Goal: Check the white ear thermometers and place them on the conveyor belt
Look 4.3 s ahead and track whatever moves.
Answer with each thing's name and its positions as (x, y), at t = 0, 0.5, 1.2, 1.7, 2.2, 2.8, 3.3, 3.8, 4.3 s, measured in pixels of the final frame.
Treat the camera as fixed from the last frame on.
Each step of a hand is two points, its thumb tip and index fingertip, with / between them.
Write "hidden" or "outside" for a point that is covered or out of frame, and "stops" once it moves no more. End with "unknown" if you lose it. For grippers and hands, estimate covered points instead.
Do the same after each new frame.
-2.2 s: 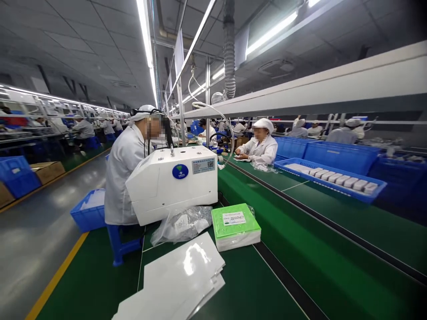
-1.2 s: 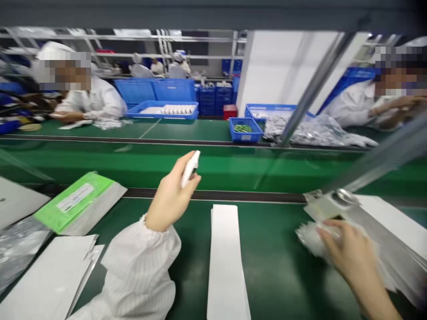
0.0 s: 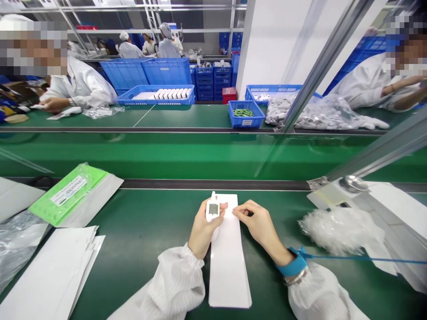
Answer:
white ear thermometer: (213, 211) (213, 210) (213, 211) (213, 211) (232, 208) (246, 219) (247, 219) (250, 223) (255, 234)
left hand: (227, 213)/(222, 203) (226, 213)/(222, 204) (226, 215)/(221, 203) (227, 214)/(221, 203) (263, 230)/(241, 184) (278, 238)/(253, 189) (277, 237)/(252, 187) (279, 242)/(256, 192) (263, 229)/(258, 191)
right hand: (234, 209)/(233, 213) (235, 208)/(233, 212) (235, 207)/(235, 211) (231, 213)/(231, 213) (236, 225)/(244, 235) (248, 206)/(252, 218) (248, 205)/(255, 217) (247, 210)/(262, 210) (235, 217)/(237, 179)

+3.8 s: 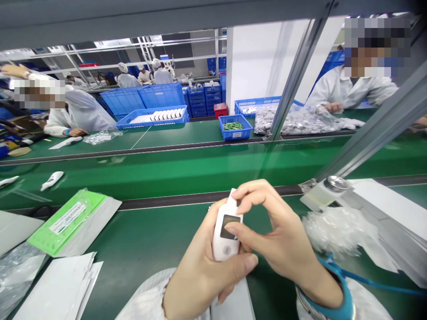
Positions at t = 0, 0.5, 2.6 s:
white ear thermometer: (228, 230) (233, 240) (208, 156)
left hand: (258, 246)/(241, 202) (244, 235)/(243, 201) unknown
right hand: (231, 219)/(242, 218) (220, 227)/(222, 192) (235, 194)/(232, 195)

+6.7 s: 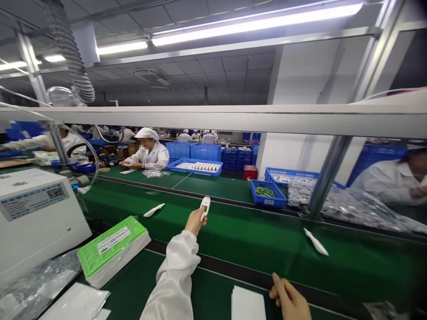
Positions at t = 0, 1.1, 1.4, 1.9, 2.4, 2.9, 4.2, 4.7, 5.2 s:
white ear thermometer: (205, 209) (277, 265) (290, 281) (298, 270) (293, 288) (303, 296) (271, 256) (230, 230) (219, 230)
white ear thermometer: (154, 210) (154, 210) (154, 210) (154, 210) (154, 210) (154, 210) (154, 210) (165, 242) (179, 285)
left hand: (212, 209)/(211, 211) (282, 246)/(294, 256) (323, 299)/(311, 285) (299, 287)/(293, 253) (293, 258)/(298, 257) (320, 316)/(303, 260) (295, 266)/(265, 227) (246, 236)/(228, 209) (235, 235)/(218, 209)
right hand: (272, 268)/(275, 296) (312, 264)/(301, 259) (306, 258)/(288, 242) (328, 248)/(287, 241) (321, 250)/(292, 246) (324, 251)/(302, 247) (303, 251)/(295, 246) unknown

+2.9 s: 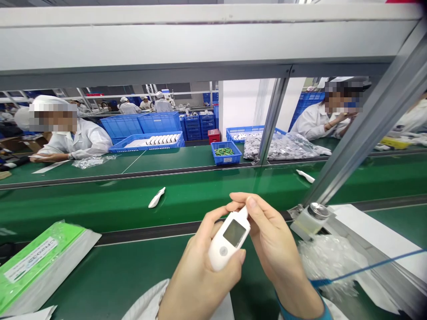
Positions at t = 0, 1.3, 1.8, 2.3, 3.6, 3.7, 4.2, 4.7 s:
white ear thermometer: (230, 239) (205, 215) (159, 207) (138, 213) (191, 225) (180, 216) (186, 218) (190, 264)
white ear thermometer: (157, 197) (157, 197) (133, 240) (113, 277) (151, 265) stops
left hand: (243, 248)/(235, 207) (223, 218)/(201, 190) (172, 208)/(159, 183) (150, 214)/(141, 188) (204, 226)/(185, 191) (202, 221)/(184, 190) (211, 226)/(197, 197) (209, 265)/(197, 245)
right hand: (247, 195)/(232, 198) (234, 200)/(231, 197) unknown

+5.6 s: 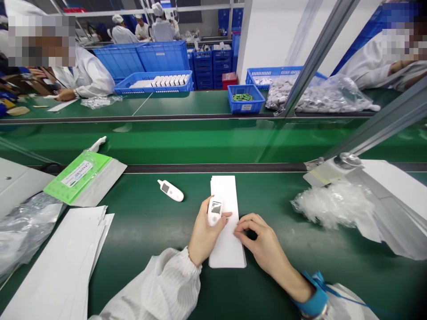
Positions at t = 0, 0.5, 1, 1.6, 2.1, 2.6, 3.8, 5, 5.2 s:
white ear thermometer: (215, 211) (215, 209) (240, 194) (243, 196) (243, 196) (243, 196) (259, 205) (220, 126) (220, 126)
white ear thermometer: (98, 144) (98, 144) (98, 144) (98, 144) (98, 144) (98, 144) (98, 144) (186, 142) (196, 145)
left hand: (229, 214)/(217, 198) (229, 212)/(219, 198) (266, 208)/(246, 171) (264, 209)/(251, 173) (265, 207)/(251, 174) (266, 206)/(252, 173) (251, 186)/(265, 198) (190, 138)/(184, 136) (204, 143)/(201, 142)
right hand: (238, 231)/(237, 236) (232, 242)/(233, 250) (245, 196)/(247, 204) (250, 188)/(251, 198) (249, 188)/(252, 197) (249, 187)/(252, 198) (255, 171)/(241, 172) (294, 148)/(284, 146) (268, 157)/(256, 159)

